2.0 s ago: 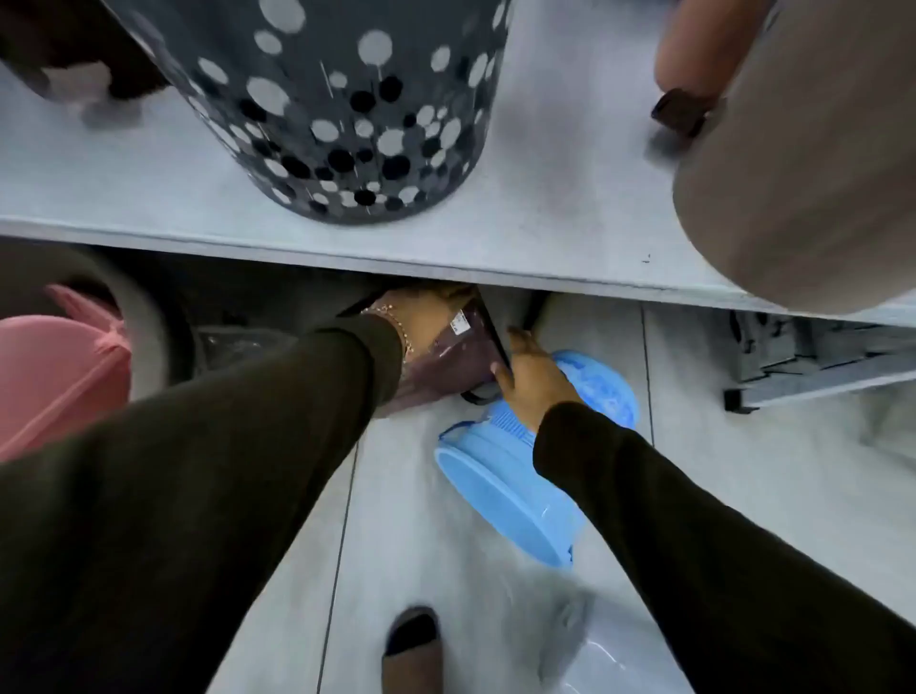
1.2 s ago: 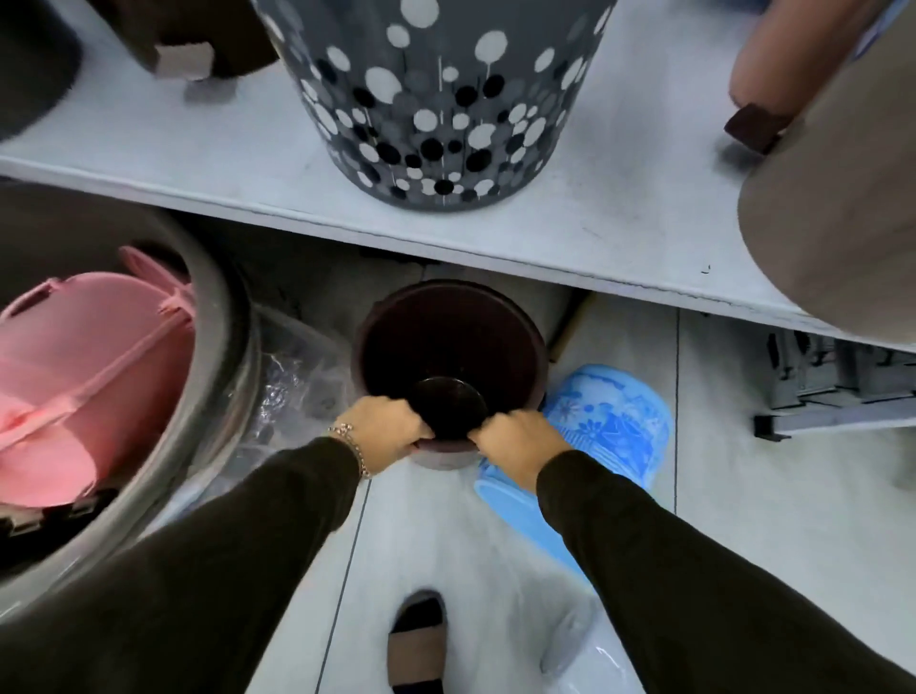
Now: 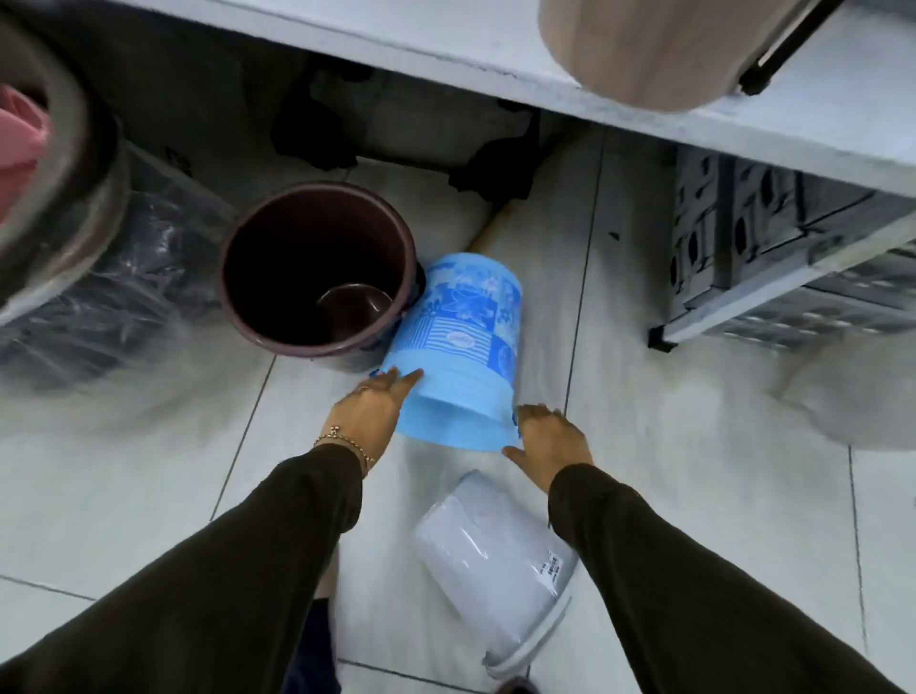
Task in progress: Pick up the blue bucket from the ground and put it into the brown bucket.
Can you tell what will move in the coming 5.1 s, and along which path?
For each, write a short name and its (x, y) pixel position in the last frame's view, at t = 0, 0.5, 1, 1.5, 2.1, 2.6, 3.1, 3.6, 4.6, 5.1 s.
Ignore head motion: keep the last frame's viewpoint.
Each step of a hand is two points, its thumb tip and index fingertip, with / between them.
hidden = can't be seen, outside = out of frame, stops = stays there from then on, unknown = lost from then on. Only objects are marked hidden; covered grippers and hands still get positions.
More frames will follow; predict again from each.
blue bucket: (458, 352) (531, 361) (606, 317) (601, 323) (601, 323) (601, 323) (601, 323) (618, 338) (274, 211) (302, 278)
white bucket: (497, 569) (497, 569) (497, 569) (497, 569) (485, 538) (481, 496) (478, 526) stops
left hand: (384, 406)/(414, 361) (483, 314)/(495, 283) (538, 316)/(529, 303) (528, 507)/(507, 473) (440, 629)/(413, 586) (412, 561)/(394, 514) (503, 401)/(471, 371) (537, 356)/(521, 332) (172, 290)/(163, 268) (222, 330)/(219, 328)
right hand: (506, 443)/(518, 415) (627, 364)/(636, 317) (676, 386)/(702, 352) (670, 513)/(647, 463) (546, 565)/(553, 552) (544, 534)/(551, 515) (627, 385)/(624, 407) (625, 420)/(630, 412) (365, 264)/(388, 188) (370, 321)/(395, 290)

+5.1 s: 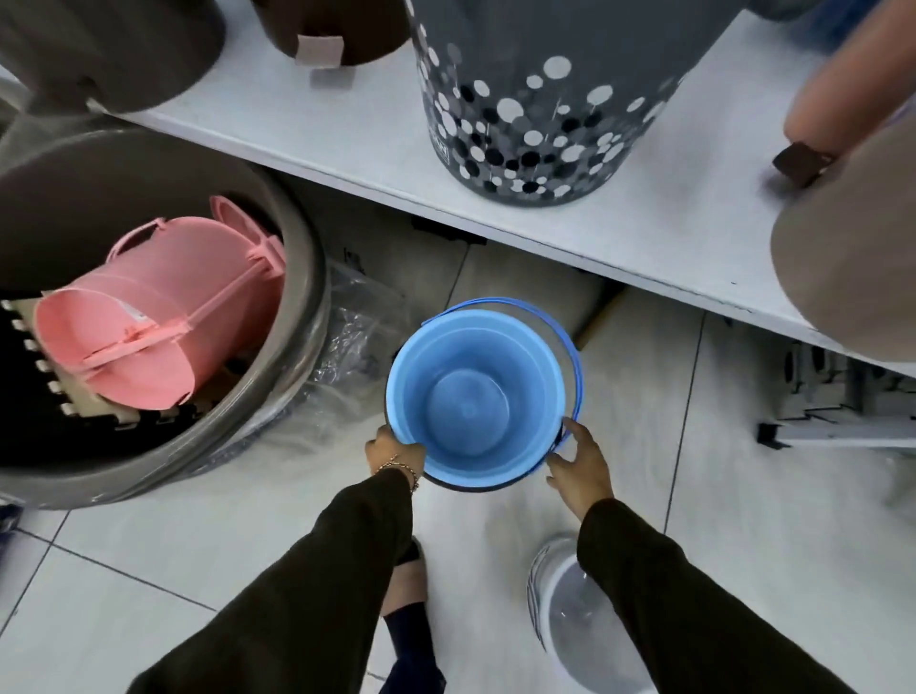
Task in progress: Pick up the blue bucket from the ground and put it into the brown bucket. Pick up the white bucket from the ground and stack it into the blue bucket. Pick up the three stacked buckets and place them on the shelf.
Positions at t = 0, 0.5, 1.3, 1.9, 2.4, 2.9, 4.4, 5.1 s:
brown bucket: (474, 409) (474, 409) (474, 409) hidden hidden (477, 413) hidden outside
blue bucket: (477, 398) (474, 402) (474, 402) (474, 402) (474, 402) (473, 424) hidden outside
white bucket: (594, 622) (594, 622) (641, 557) (498, 392) (477, 407) (477, 425) hidden outside
left hand: (416, 450)/(403, 437) (493, 580)/(471, 554) (616, 644)/(571, 602) (453, 471)/(423, 462) (428, 417)/(372, 409) (418, 439)/(388, 429) unknown
right hand: (546, 456)/(562, 420) (620, 591)/(634, 557) (703, 653)/(707, 633) (552, 451)/(566, 429) (526, 426)/(559, 426) (530, 446)/(554, 450) unknown

